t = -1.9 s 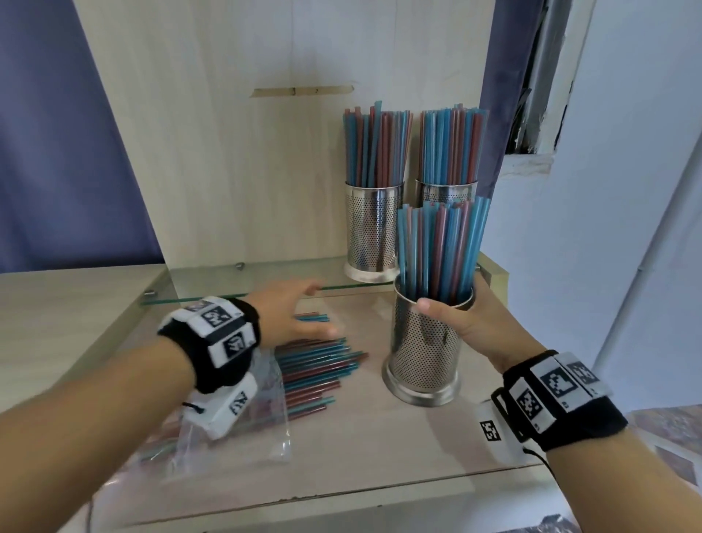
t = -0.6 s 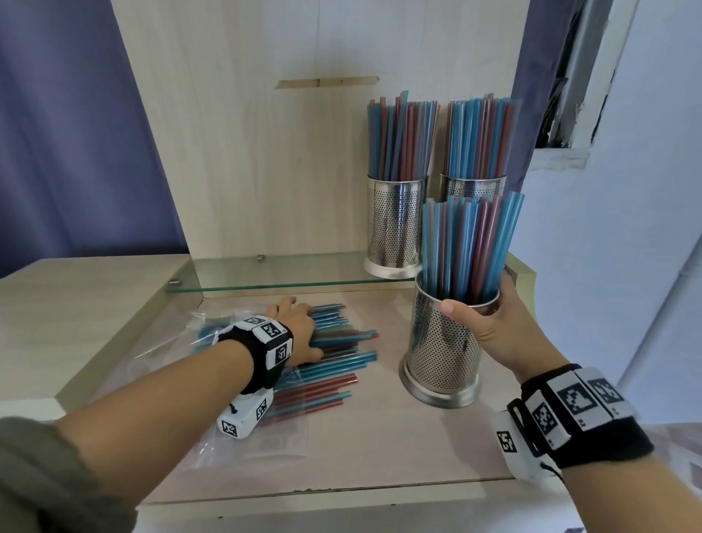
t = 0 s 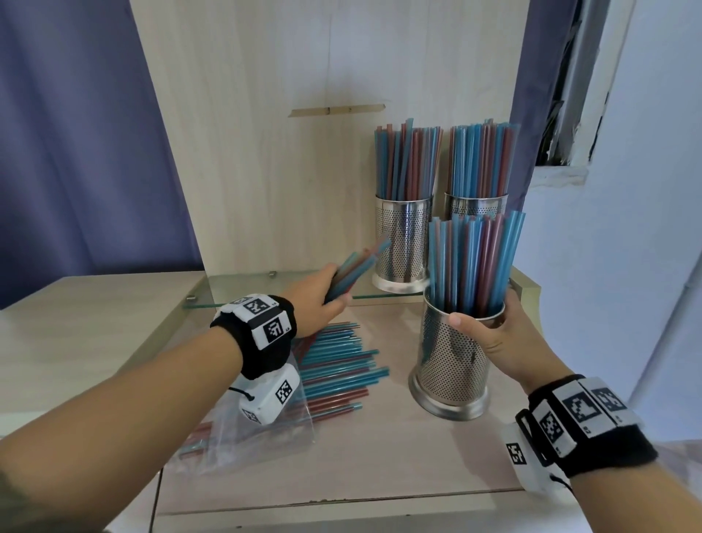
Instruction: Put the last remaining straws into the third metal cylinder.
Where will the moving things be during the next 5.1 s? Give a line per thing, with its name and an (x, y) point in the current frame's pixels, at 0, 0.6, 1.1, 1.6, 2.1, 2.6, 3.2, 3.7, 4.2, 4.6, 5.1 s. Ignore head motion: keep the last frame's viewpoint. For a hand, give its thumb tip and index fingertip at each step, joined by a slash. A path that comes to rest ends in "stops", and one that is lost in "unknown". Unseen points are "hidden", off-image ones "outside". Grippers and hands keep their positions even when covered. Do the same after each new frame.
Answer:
bunch of blue and red straws: (340, 284) (348, 266) (374, 298) (380, 323) (437, 323) (426, 327) (404, 322) (369, 302) (374, 315) (388, 340) (423, 329)
left hand: (352, 295)/(343, 288) (373, 246)/(375, 248) (417, 271)/(407, 245) (392, 187)/(422, 203) (330, 346)/(323, 332) (329, 365)/(314, 351) (335, 236)/(333, 262) (346, 237)/(370, 243) (351, 232)/(347, 200) (365, 219)/(385, 228) (394, 207)/(409, 175)
right hand: (445, 319)/(470, 280) (409, 293)/(485, 208) (353, 332)/(362, 279) (346, 352)/(353, 336) (395, 333)/(404, 326) (386, 347)/(398, 344) (366, 327)/(378, 324) (341, 339)/(346, 312) (357, 354)/(380, 346) (359, 364)/(377, 351) (387, 348)/(406, 334)

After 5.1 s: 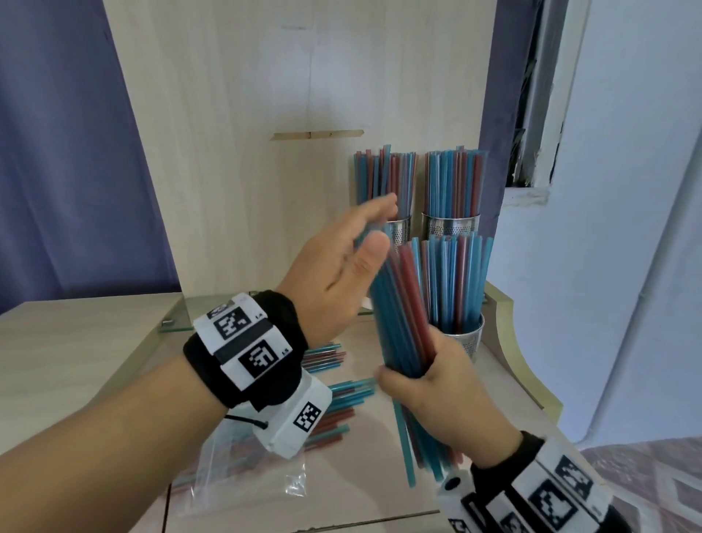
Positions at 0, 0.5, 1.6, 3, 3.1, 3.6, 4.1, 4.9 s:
bunch of blue and red straws: (408, 346) (534, 186) (448, 257) (456, 273) (457, 272) (454, 276) (450, 285) (450, 285)
left hand: (381, 233)/(391, 200) (453, 349)/(404, 269) (457, 357)/(408, 282) (464, 358)/(417, 283) (464, 359)/(416, 283) (463, 359)/(415, 284) (430, 348)/(386, 272) (334, 429)/(313, 372)
right hand: (373, 367)/(392, 352) (465, 206)/(473, 210) (418, 282)/(464, 236) (443, 237)/(442, 203) (440, 237)/(442, 200) (435, 240)/(442, 203) (464, 250)/(473, 187) (415, 353)/(440, 296)

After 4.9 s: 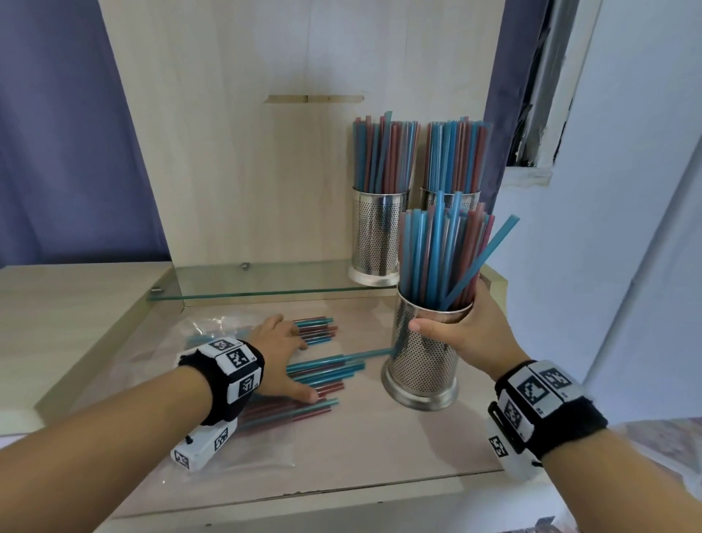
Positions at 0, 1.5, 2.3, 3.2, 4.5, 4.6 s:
bunch of blue and red straws: (302, 385) (324, 283) (300, 263) (325, 278) (354, 281) (353, 281)
left hand: (323, 399)/(304, 345) (335, 301)/(328, 304) (321, 218)/(320, 239) (353, 278)/(352, 280) (368, 195)/(378, 158) (365, 203)/(365, 120)
right hand: (407, 327)/(435, 272) (414, 335)/(440, 278) (367, 327)/(400, 256) (314, 312)/(311, 293) (328, 305)/(329, 321) (327, 306)/(328, 323)

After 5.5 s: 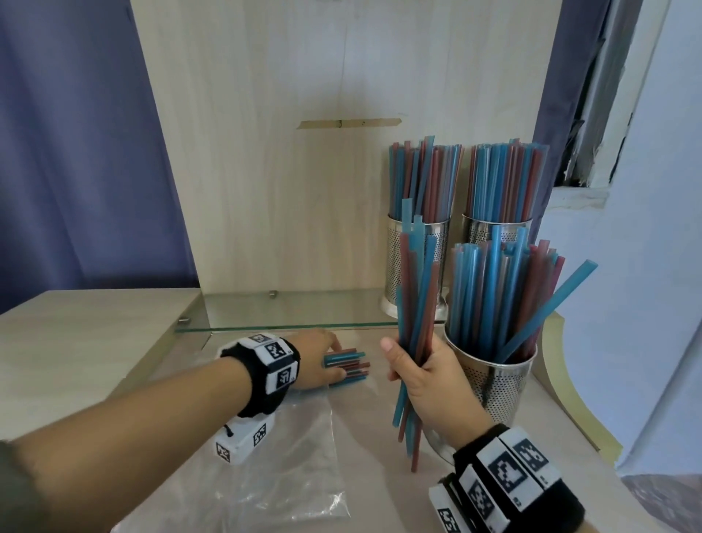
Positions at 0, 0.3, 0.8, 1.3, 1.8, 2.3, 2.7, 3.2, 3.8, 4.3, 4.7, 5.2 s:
bunch of blue and red straws: (414, 330) (417, 331) (405, 330) (407, 332) (400, 321) (386, 328) (398, 324) (398, 365) (592, 247) (594, 204) (531, 248) (500, 267)
left hand: (344, 371)/(336, 348) (341, 386)/(330, 345) (339, 367)/(336, 361) (357, 256)/(345, 274) (346, 200)/(365, 213) (389, 252)/(394, 268) (437, 302)/(382, 196) (426, 277)/(427, 276) (462, 358)/(439, 272) (511, 375)/(458, 273) (519, 379)/(445, 275) (496, 380)/(440, 277)
right hand: (382, 339)/(391, 350) (385, 337)/(391, 351) (374, 336)/(382, 347) (363, 344)/(374, 330) (353, 340)/(369, 298) (342, 359)/(366, 342) (368, 359)/(383, 358) (360, 374)/(370, 359) (518, 264)/(529, 252) (519, 225)/(526, 220) (486, 270)/(491, 256) (464, 288)/(499, 254)

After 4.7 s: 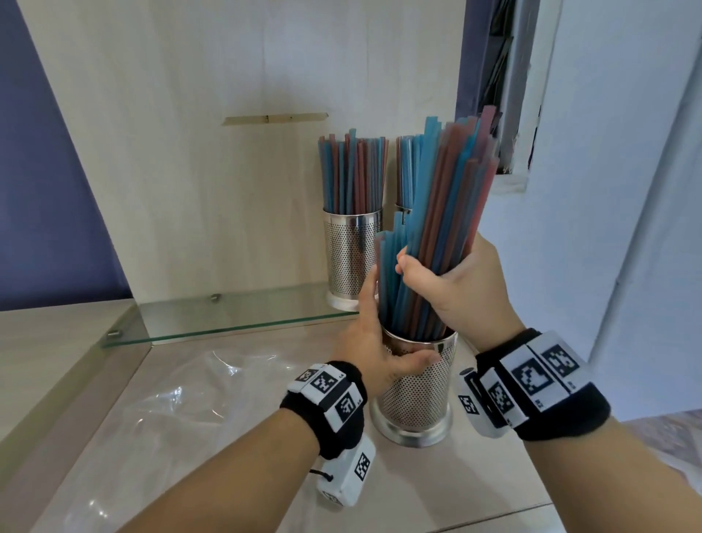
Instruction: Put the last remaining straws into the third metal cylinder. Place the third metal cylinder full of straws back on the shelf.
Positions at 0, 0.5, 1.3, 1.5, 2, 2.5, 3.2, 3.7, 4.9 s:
perforated metal cylinder: (415, 385) (415, 385) (415, 385) (415, 385) (415, 385) (415, 385) (415, 385) (409, 388) (272, 263)
clear plastic bag: (192, 429) (192, 429) (192, 429) (192, 429) (192, 429) (192, 429) (192, 429) (192, 429) (231, 456)
bunch of blue and red straws: hidden hidden hidden hidden hidden hidden hidden (420, 288) (267, 177)
bunch of blue and red straws: (444, 231) (422, 251) (416, 271) (418, 274) (419, 274) (417, 280) (418, 285) (420, 288) (269, 177)
left hand: (442, 353)/(374, 262) (426, 357)/(369, 265) (438, 355)/(374, 264) (441, 356)/(374, 264) (439, 357)/(373, 265) (439, 357)/(374, 267) (440, 356)/(373, 266) (403, 373)/(364, 269) (218, 483)/(220, 413)
right hand: (401, 253)/(409, 240) (389, 273)/(417, 238) (393, 239)/(433, 144) (392, 227)/(399, 145) (398, 222)/(404, 183) (400, 235)/(401, 183) (421, 276)/(429, 205) (408, 350)/(418, 305) (248, 248)/(301, 203)

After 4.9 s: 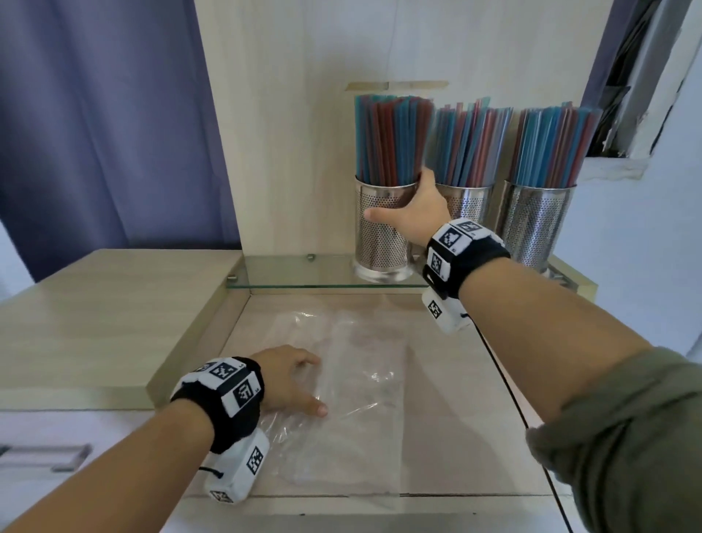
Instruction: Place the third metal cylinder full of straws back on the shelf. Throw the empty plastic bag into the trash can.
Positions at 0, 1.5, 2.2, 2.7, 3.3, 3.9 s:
clear plastic bag: (335, 396) (382, 399) (544, 329) (694, 461) outside outside
left hand: (330, 414)/(321, 358) (364, 443)/(350, 431) (488, 349)/(395, 277) (651, 410)/(612, 405) outside outside/(669, 470)
right hand: (366, 211)/(414, 171) (410, 396)/(412, 401) (551, 301)/(564, 306) outside outside outside

